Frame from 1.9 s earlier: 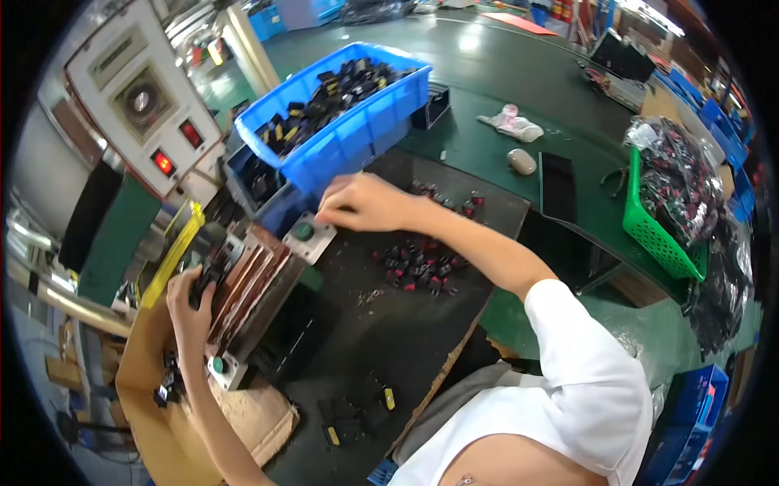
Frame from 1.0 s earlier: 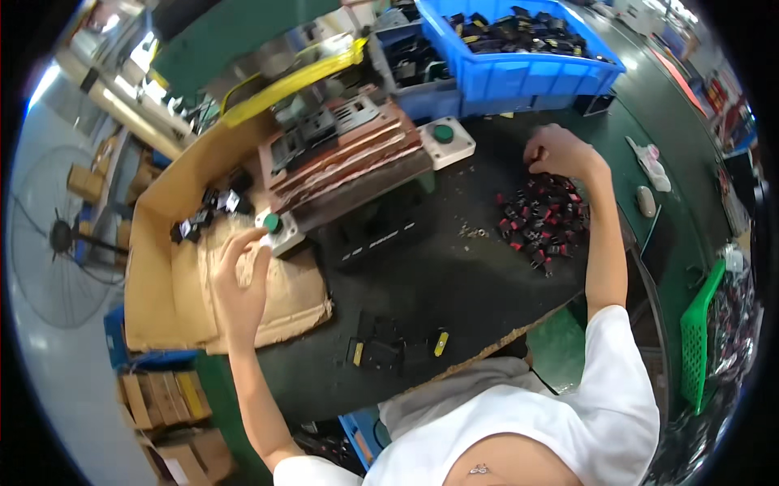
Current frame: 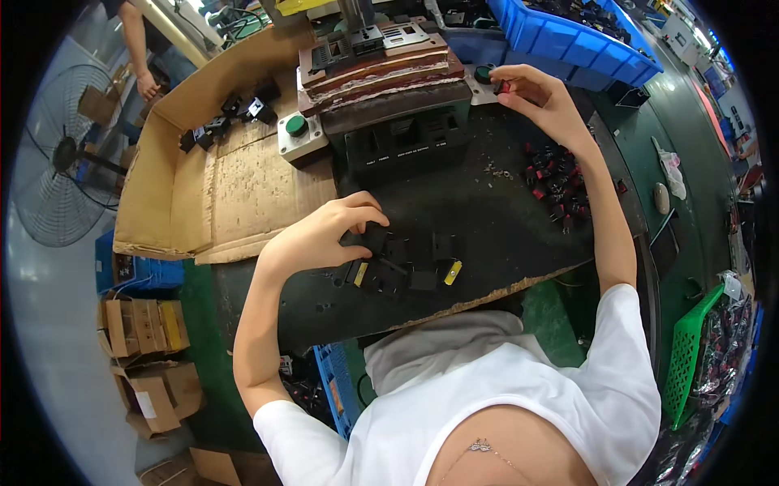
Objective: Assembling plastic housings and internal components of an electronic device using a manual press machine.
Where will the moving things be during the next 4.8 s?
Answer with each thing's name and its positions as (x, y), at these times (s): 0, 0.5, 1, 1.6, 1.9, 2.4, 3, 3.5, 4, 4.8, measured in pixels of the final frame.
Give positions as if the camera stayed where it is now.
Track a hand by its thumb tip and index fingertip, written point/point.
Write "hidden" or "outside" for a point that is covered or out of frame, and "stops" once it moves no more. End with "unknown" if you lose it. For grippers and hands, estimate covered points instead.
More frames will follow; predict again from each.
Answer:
black USB module with yellow tab: (375, 237) (361, 228) (322, 154) (329, 48) (338, 43) (335, 49) stops
red rocker switch: (503, 86) (478, 100) (467, 114) (476, 108) (469, 97) (423, 23) (412, 27) stops
left hand: (365, 254)/(385, 226) (355, 248)/(376, 218) (317, 179)/(312, 145) (323, 47)/(323, 32) (328, 49)/(329, 33) (292, 73)/(289, 58) (301, 134)/(296, 121) (297, 138)/(291, 126) (298, 130)/(288, 124) (283, 157)/(279, 142)
right hand: (505, 100)/(494, 82) (484, 117)/(473, 78) (471, 130)/(459, 97) (479, 122)/(471, 83) (472, 113)/(463, 75) (428, 27)/(422, 4) (416, 28)/(417, 21) (429, 21)/(426, 13) (491, 79)/(500, 83) (454, 47)/(451, 45)

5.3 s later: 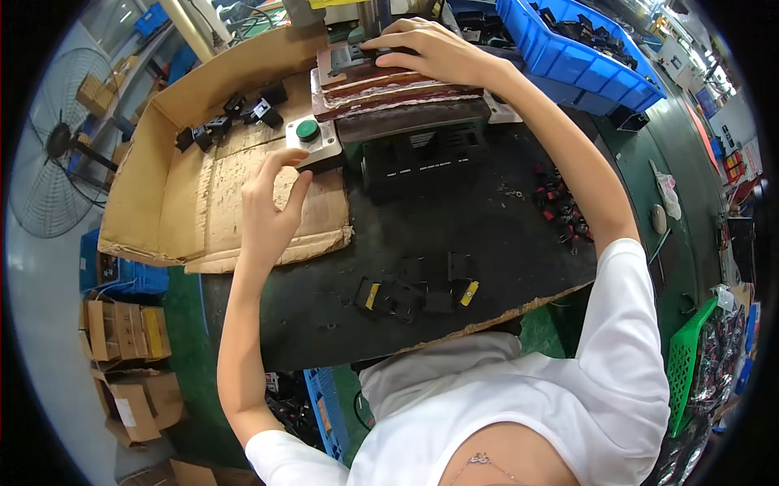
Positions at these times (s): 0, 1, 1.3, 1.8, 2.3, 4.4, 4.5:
black vented faceplate: (380, 56) (374, 199) (398, 181) (396, 189) (411, 205) (169, 304) (167, 305)
black power socket: hidden hidden (387, 166) (383, 181) (405, 200) (161, 311) (159, 313)
black USB module with yellow tab: (354, 92) (358, 204) (346, 208) (331, 197) (362, 211) (145, 350) (144, 352)
red rocker switch: hidden hidden hidden (439, 166) (471, 182) (186, 262) (181, 264)
left hand: (306, 173)/(303, 155) (357, 221)/(343, 217) (355, 221)/(331, 227) (330, 202)/(322, 199) (339, 229)/(365, 237) (178, 327)/(192, 315) (176, 331)/(187, 319)
right hand: (379, 66)/(368, 42) (389, 220)/(390, 201) (430, 188)/(437, 118) (456, 188)/(459, 173) (466, 155)/(467, 169) (447, 167)/(440, 149) (446, 167)/(439, 148)

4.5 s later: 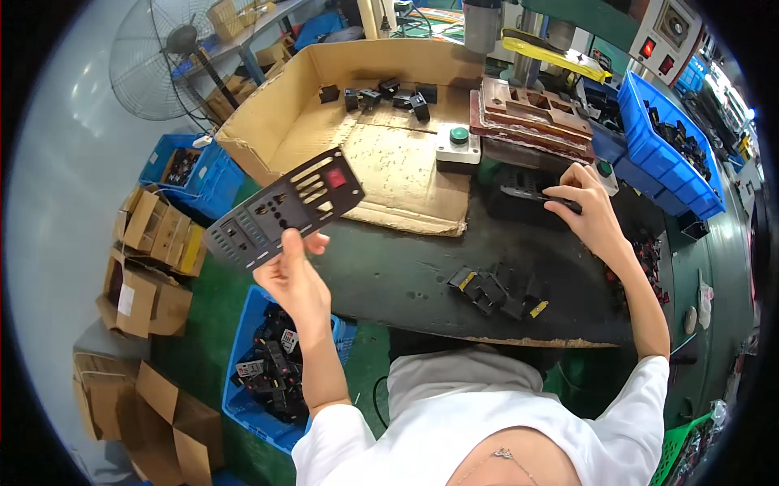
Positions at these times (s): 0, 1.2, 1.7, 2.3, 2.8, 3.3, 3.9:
black vented faceplate: (542, 197) (527, 102) (543, 106) stops
black power socket: hidden (409, 90) (340, 75) (410, 82) (510, 78) (523, 88) (536, 99)
left hand: (288, 231)/(302, 228) (425, 115)/(417, 95) (335, 65)/(341, 66) (410, 60)/(414, 60) (507, 79)/(514, 63) (522, 95)/(524, 78) (532, 106)/(541, 90)
right hand: (551, 208)/(551, 192) (537, 112)/(538, 106) (619, 161)/(619, 156) (633, 221)/(641, 217) (622, 219)/(631, 211) (627, 190)/(632, 177) (631, 187)/(636, 184)

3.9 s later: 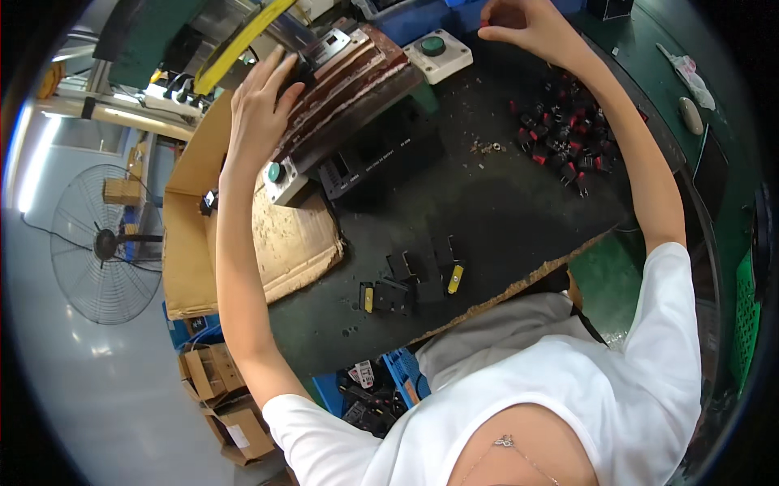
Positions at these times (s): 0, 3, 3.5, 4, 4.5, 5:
red rocker switch: (486, 21) hidden hidden hidden (393, 64) (353, 36)

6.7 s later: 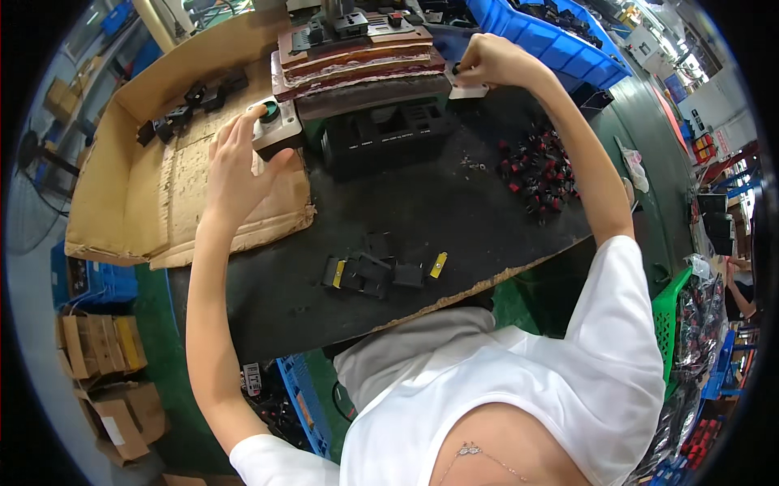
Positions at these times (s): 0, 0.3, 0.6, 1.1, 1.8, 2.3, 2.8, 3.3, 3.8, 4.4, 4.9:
black vented faceplate: (349, 30) (349, 30) (349, 30) (349, 30) (343, 35) (338, 24) (360, 127) (355, 165) (351, 163) (353, 159) (345, 140)
black power socket: (351, 24) (351, 24) (351, 24) (351, 24) (344, 31) (357, 71) (375, 129) (367, 163) (365, 162) (367, 159) (351, 138)
black USB module with yellow tab: (315, 33) (315, 33) (315, 33) (315, 33) (312, 38) (316, 26) (330, 119) (326, 150) (325, 148) (328, 144) (298, 138)
left hand: (288, 150)/(261, 105) (288, 153)/(261, 109) (289, 159)/(261, 109) (292, 163)/(261, 106) (258, 139)/(242, 98) (271, 138)/(259, 101) (354, 167)/(377, 180) (350, 180)/(377, 201) (345, 179)/(365, 206) (345, 176)/(362, 204) (320, 161)/(335, 183)
right hand: (462, 78)/(468, 73) (463, 82)/(462, 77) (462, 78)/(466, 79) (461, 78)/(458, 77) (406, 39)/(401, 33) (346, 33)/(329, 16) (372, 168)/(363, 94) (373, 164)/(344, 141) (369, 168)/(346, 137) (368, 169)/(352, 130) (412, 140)/(396, 106)

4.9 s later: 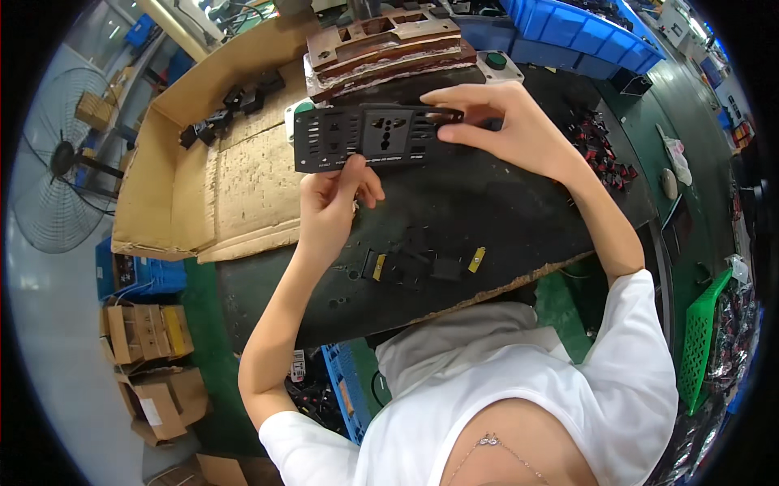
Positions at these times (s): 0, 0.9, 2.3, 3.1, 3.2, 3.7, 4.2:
black vented faceplate: (380, 136) (390, 149) (407, 145) (382, 205) (375, 215) (251, 270) hidden
black power socket: (386, 134) (387, 129) (405, 142) (381, 203) (375, 213) (252, 266) hidden
black USB module with yellow tab: (333, 136) (339, 149) (356, 149) (321, 213) (312, 225) (215, 300) hidden
red rocker switch: hidden (455, 116) (466, 131) (458, 185) (452, 196) (300, 222) hidden
left hand: (357, 158)/(373, 179) (350, 178)/(343, 168) (317, 153)/(318, 131) (396, 231)/(426, 248) (387, 236)/(416, 250) (255, 293)/(307, 297) (186, 392)/(186, 372)
right hand: (447, 133)/(428, 100) (468, 134)/(467, 113) (471, 113)/(463, 115) (464, 167)/(462, 164) (461, 177)/(454, 174) (464, 141)/(446, 154) (448, 142)/(438, 121)

